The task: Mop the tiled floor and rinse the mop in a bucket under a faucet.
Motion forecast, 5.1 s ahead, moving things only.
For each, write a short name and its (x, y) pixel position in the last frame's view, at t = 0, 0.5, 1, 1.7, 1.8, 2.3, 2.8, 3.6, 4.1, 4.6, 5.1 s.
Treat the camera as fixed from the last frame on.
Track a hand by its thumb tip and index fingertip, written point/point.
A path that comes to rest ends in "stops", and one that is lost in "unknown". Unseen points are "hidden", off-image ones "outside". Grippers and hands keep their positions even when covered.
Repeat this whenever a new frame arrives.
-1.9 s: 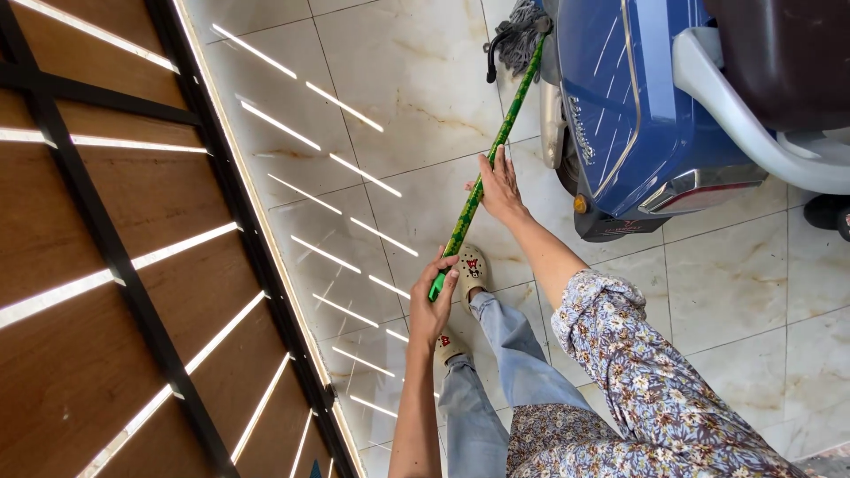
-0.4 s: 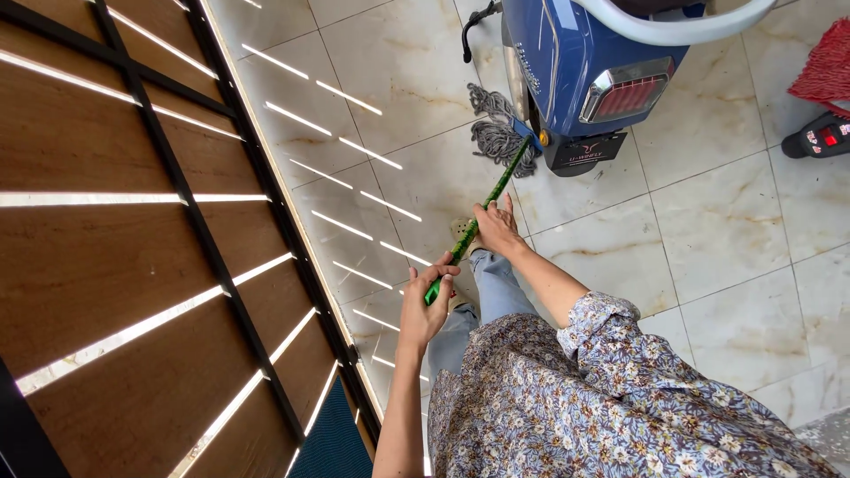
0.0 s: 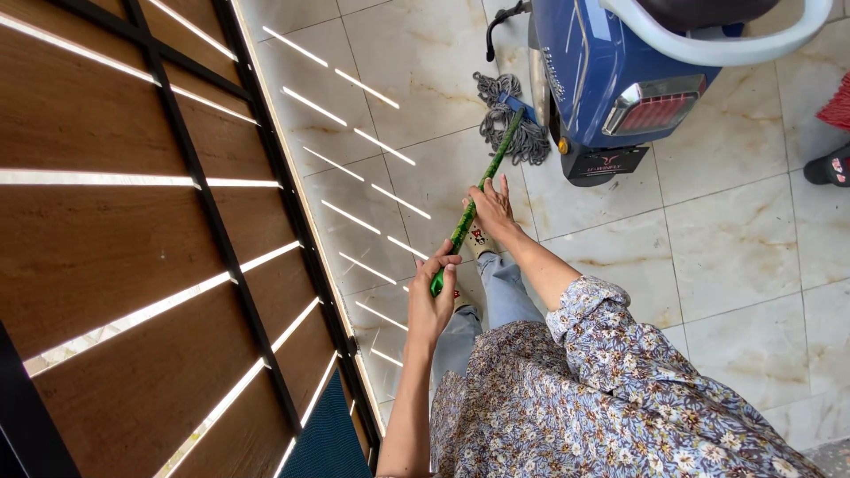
string mop with green handle: (494, 166) (404, 153) (332, 263) (394, 259) (405, 248) (491, 196) (452, 266) (403, 376) (404, 307) (420, 287) (430, 380)
left hand: (449, 264)/(455, 258) (410, 267)/(416, 262) (374, 367)/(372, 369) (416, 388)/(422, 381) (430, 368)/(435, 363) (485, 308)/(487, 301) (480, 399)/(463, 388) outside (447, 443)/(443, 432) (449, 425)/(448, 417) outside
right hand: (463, 199)/(468, 193) (402, 198)/(403, 186) (351, 293)/(347, 281) (414, 283)/(401, 277) (423, 270)/(413, 265) (480, 232)/(476, 218) (447, 300)/(448, 285) (422, 378)/(412, 372) (429, 330)/(418, 319) (435, 315)/(429, 299) (444, 380)/(434, 376)

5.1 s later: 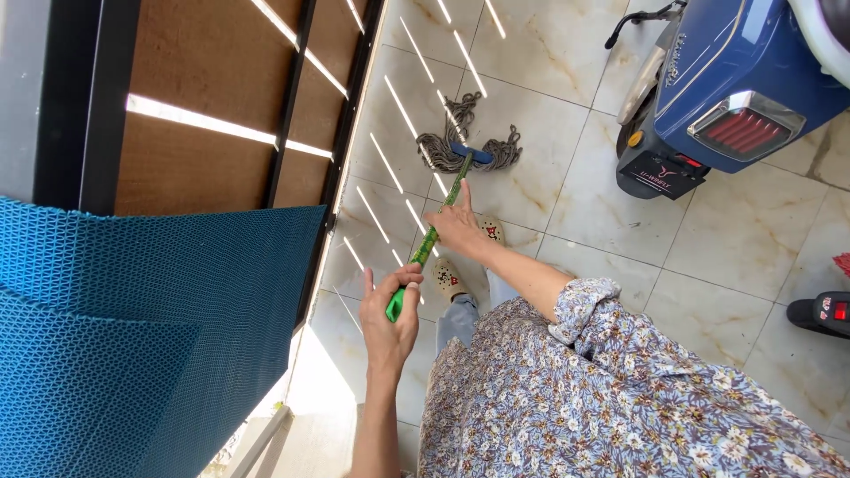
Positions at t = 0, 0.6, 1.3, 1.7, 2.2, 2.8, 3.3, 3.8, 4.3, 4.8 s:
string mop with green handle: (450, 197) (474, 164) (445, 210) (456, 190) (491, 142) (446, 199) (474, 151) (475, 170) (421, 194) (405, 126)
left hand: (409, 284)/(417, 282) (430, 265)/(439, 262) (405, 311)/(413, 310) (415, 297)/(424, 292) (485, 246)/(481, 240) (425, 303)/(428, 304) (447, 256)/(453, 251) (445, 271)/(453, 269) (407, 313)/(414, 305) (416, 232)/(412, 223)
right hand: (439, 236)/(433, 226) (458, 207)/(448, 198) (435, 246)/(431, 235) (446, 232)/(442, 223) (487, 193)/(481, 179) (438, 244)/(433, 234) (468, 205)/(461, 186) (469, 223)/(464, 209) (422, 237)/(417, 234) (423, 172)/(409, 166)

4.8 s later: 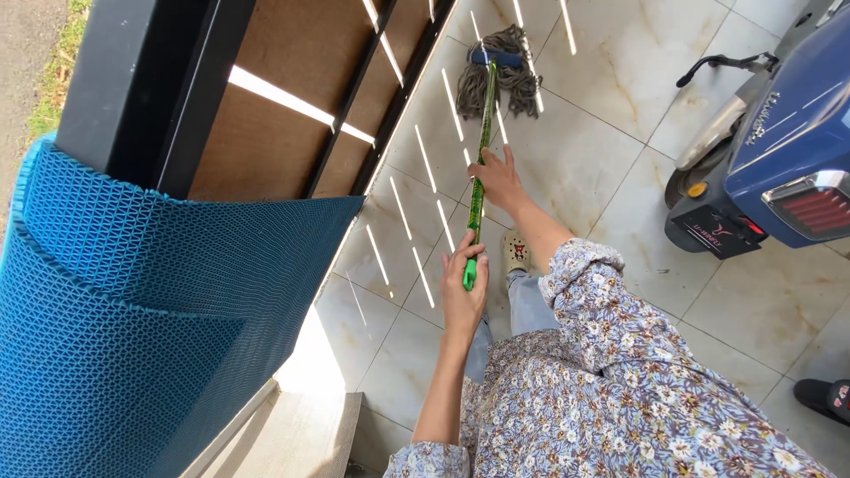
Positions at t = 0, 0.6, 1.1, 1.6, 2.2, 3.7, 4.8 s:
string mop with green handle: (485, 139) (411, 230) (457, 254) (490, 252) (500, 243) (641, 197) (681, 123)
left hand: (484, 260)/(481, 250) (411, 350)/(419, 344) outside/(433, 477) (460, 418)/(450, 404) (409, 359)/(395, 335) (480, 289)/(475, 262) (639, 225)/(639, 221)
right hand: (483, 187)/(470, 177) (409, 260)/(406, 254) (447, 294)/(445, 287) (471, 276)/(464, 268) (506, 222)/(513, 226) (654, 178)/(654, 186) (602, 171)/(605, 158)

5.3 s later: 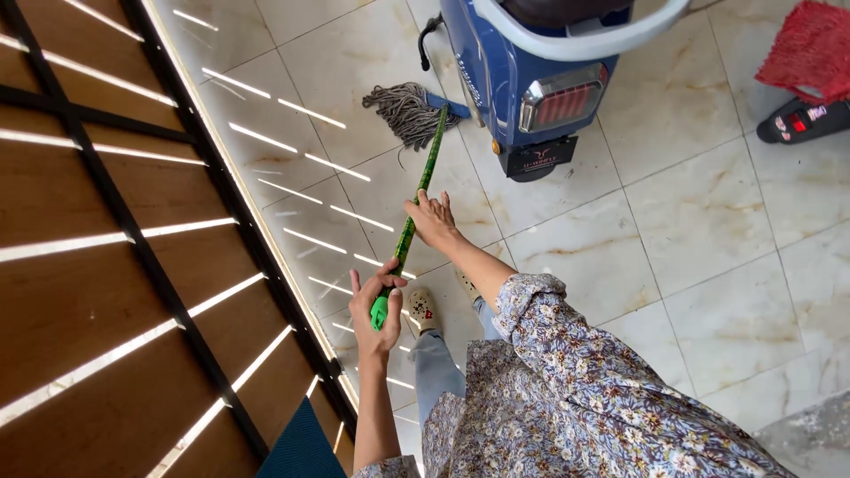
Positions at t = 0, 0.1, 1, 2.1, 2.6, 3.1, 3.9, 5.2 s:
string mop with green handle: (426, 177) (437, 181) (702, 290) outside outside outside outside outside
left hand: (397, 292)/(400, 287) (402, 292)/(409, 287) (749, 348)/(758, 315) outside outside outside outside outside
right hand: (416, 218)/(411, 208) (423, 222)/(419, 210) (658, 269)/(654, 276) outside outside outside outside outside

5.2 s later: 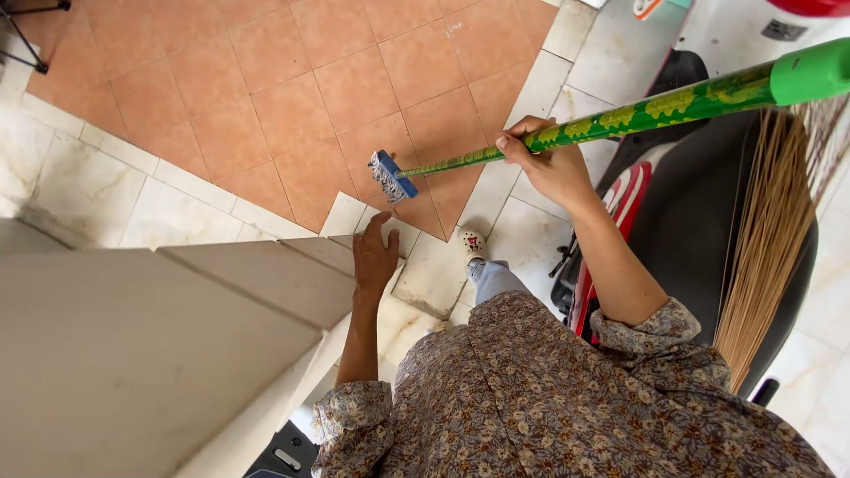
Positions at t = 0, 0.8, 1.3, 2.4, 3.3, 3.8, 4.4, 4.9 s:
string mop with green handle: (502, 151) (501, 135) (510, 124) (690, 312) outside outside outside outside
left hand: (395, 234)/(387, 215) (410, 197)/(402, 185) (416, 192)/(410, 183) (545, 277)/(570, 249) outside outside outside outside
right hand: (498, 140)/(504, 148) (498, 151)/(493, 140) (505, 131)/(506, 128) (681, 326)/(714, 306) outside outside outside outside

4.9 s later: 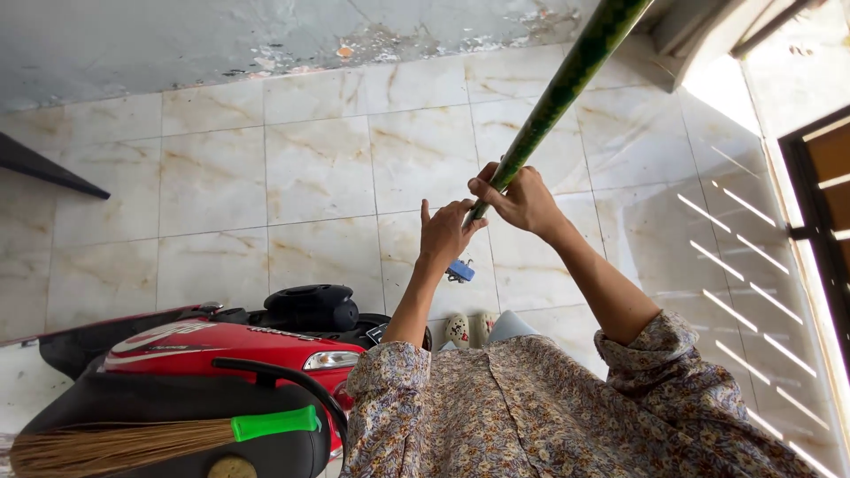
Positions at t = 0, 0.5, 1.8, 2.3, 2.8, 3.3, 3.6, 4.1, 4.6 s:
string mop with green handle: (481, 206) (378, 128) (142, 56) (28, 103) outside outside outside outside outside
left hand: (486, 219)/(471, 206) (363, 164)/(354, 155) (143, 141)/(130, 142) (71, 188)/(55, 188) outside outside outside outside outside
right hand: (472, 184)/(479, 188) (357, 114)/(374, 121) (131, 79)/(154, 73) (15, 111)/(24, 105) outside outside outside outside outside

